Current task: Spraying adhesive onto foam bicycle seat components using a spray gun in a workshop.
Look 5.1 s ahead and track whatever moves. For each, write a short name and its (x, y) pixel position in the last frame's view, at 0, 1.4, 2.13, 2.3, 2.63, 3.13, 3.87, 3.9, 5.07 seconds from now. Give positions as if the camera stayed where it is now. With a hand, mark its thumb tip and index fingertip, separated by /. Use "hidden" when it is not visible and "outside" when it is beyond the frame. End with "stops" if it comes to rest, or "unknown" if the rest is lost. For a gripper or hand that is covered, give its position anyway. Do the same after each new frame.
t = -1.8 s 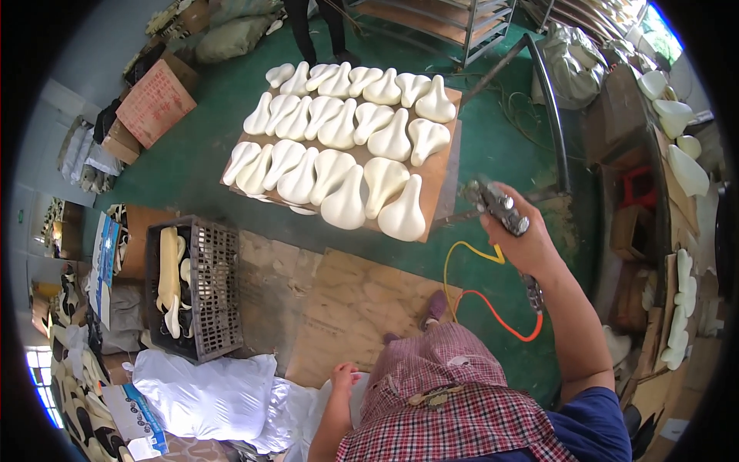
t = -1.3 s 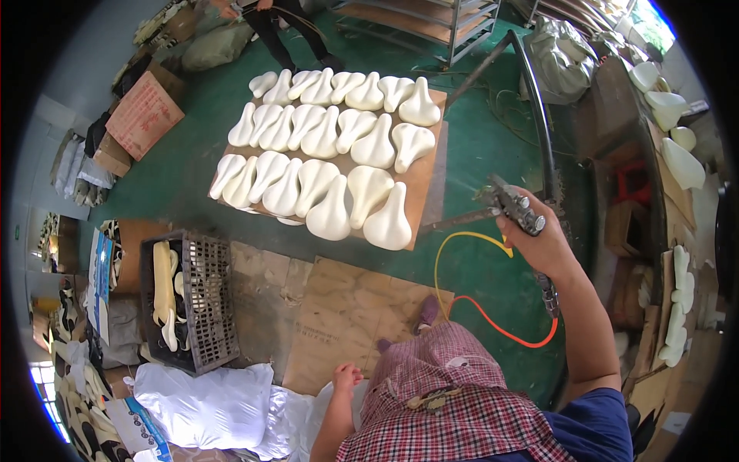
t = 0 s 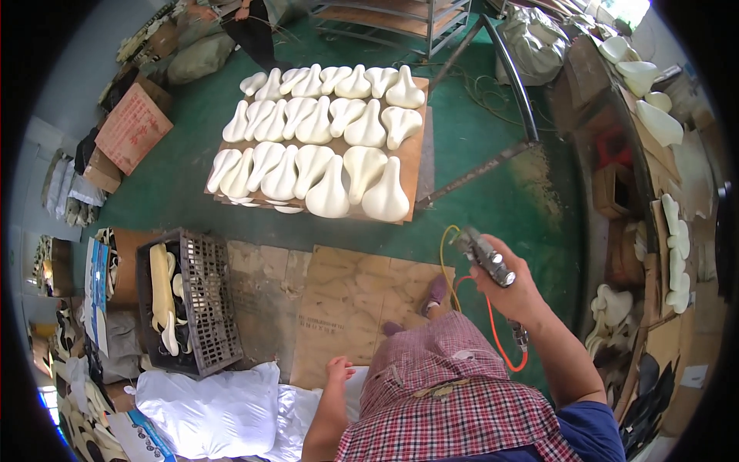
metal spray gun with hoses: (485, 256) (616, 124) (586, 123) (574, 105) (551, 102) (532, 98) (537, 103) stops
wooden board of white foam saddles: (316, 141) (316, 141) (319, 154) (329, 148) (330, 138) (327, 121) (327, 40) (327, 35) outside
left hand: (345, 357)/(345, 357) (393, 151)/(393, 154) (401, 209)/(404, 207) (401, 207)/(402, 204) (398, 198)/(401, 191) (396, 174)/(399, 168) (372, 76)/(373, 70) (371, 70)/(372, 65) outside
right hand: (476, 276)/(478, 242) (614, 128)/(608, 119) (586, 131)/(584, 126) (571, 111)/(573, 108) (549, 105)/(548, 102) (532, 100)/(531, 99) (533, 104)/(534, 104) stops

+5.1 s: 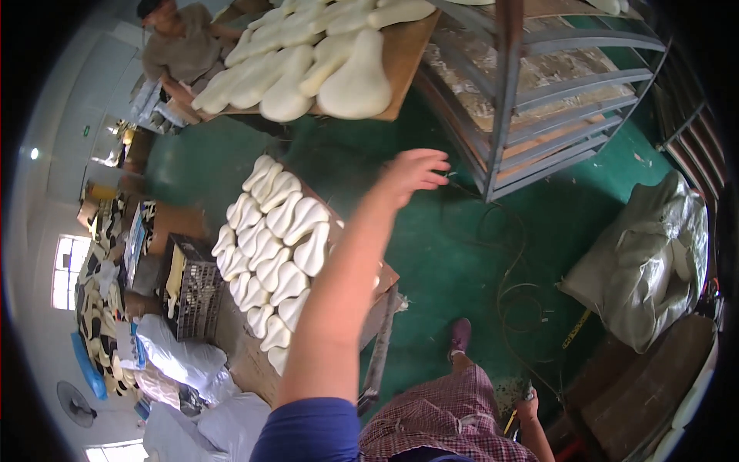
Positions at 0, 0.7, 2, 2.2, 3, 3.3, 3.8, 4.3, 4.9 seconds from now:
metal spray gun with hoses: (528, 393) (422, 403) (237, 393) (179, 361) (155, 265) (149, 257) (151, 262) (157, 281) (158, 273)
left hand: (438, 159)/(441, 156) outside (206, 400)/(209, 399) (193, 371)/(196, 370) (187, 322)/(189, 322) (178, 296)/(181, 297) (180, 289)/(183, 291) (182, 301)/(185, 302) (184, 302)/(186, 303)
right hand: (517, 396)/(523, 387) (414, 411)/(428, 393) (232, 396)/(240, 385) (177, 367)/(181, 354) (153, 269)/(158, 261) (149, 259)/(153, 252) (149, 263)/(155, 257) (155, 283)/(161, 277) (156, 277)/(161, 270)

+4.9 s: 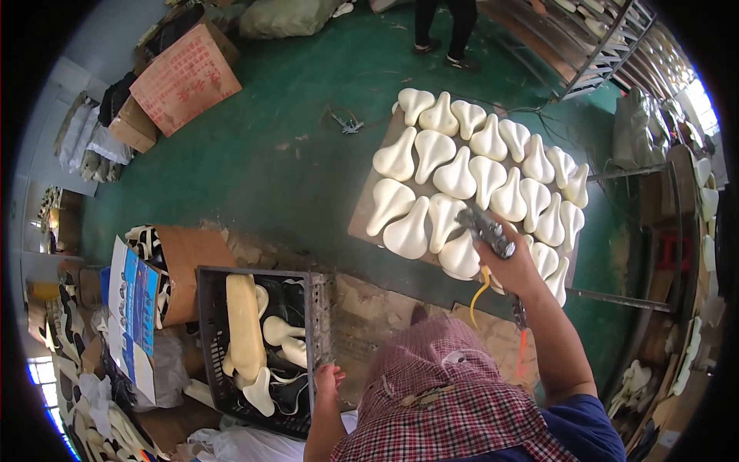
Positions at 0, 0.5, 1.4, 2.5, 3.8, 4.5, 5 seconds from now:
metal spray gun with hoses: (487, 231) (525, 214) (515, 291) (526, 309) (574, 297) (571, 307) (621, 244)
left hand: (331, 364)/(333, 364) (338, 362)/(339, 362) (342, 374)/(343, 372) (379, 391)/(378, 389) (394, 407)/(392, 405) (414, 400)/(412, 398) (446, 385)/(443, 383)
right hand: (476, 249)/(481, 223) (517, 226)/(522, 202) (503, 303)/(509, 277) (522, 322)/(520, 294) (567, 309)/(570, 284) (567, 324)/(566, 297) (615, 255)/(616, 234)

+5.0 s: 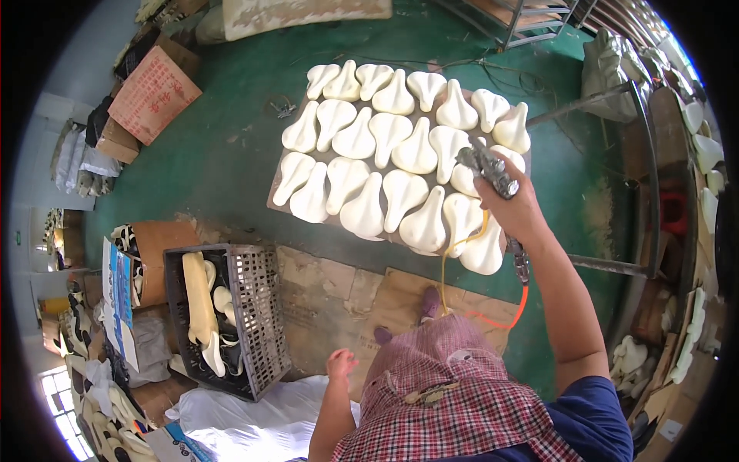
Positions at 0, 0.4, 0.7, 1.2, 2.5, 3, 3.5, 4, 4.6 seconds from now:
metal spray gun with hoses: (490, 169) (491, 199) (450, 286) (441, 317) (511, 304) (555, 276) (568, 262) (543, 329) (515, 362)
left hand: (348, 351)/(347, 349) (350, 351)/(349, 349) (344, 369)/(344, 367) (336, 390)/(337, 388) (368, 381)/(366, 377) (360, 386)/(357, 382) (375, 379)/(373, 376) (363, 382)/(362, 378) (362, 388)/(361, 383)
right hand: (476, 186)/(481, 158) (478, 221)/(482, 192) (441, 305)/(443, 271) (428, 335)/(436, 300) (501, 321)/(506, 291) (539, 292)/(549, 262) (558, 275)/(563, 247) (531, 343)/(540, 313) (508, 373)/(512, 348)

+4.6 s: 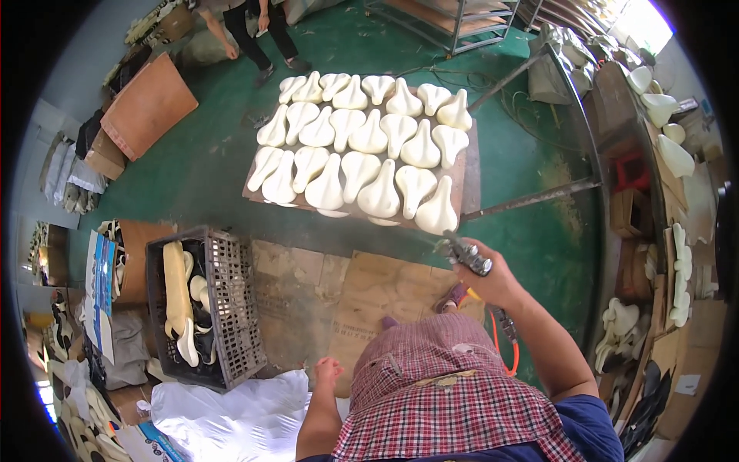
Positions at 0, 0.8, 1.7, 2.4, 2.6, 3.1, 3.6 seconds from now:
metal spray gun with hoses: (465, 254) (536, 165) (524, 238) (565, 174) (567, 166) (566, 207) (564, 263)
left hand: (332, 358)/(331, 355) (395, 325)/(393, 325) (356, 366)/(355, 363) (402, 346)/(399, 345) (410, 344)/(407, 344) (408, 343)/(407, 343) (384, 370)/(383, 370)
right hand: (460, 265)/(459, 241) (531, 172)/(530, 156) (519, 247)/(516, 226) (557, 178)/(557, 163) (559, 173)/(557, 158) (559, 214)/(556, 198) (555, 273)/(556, 252)

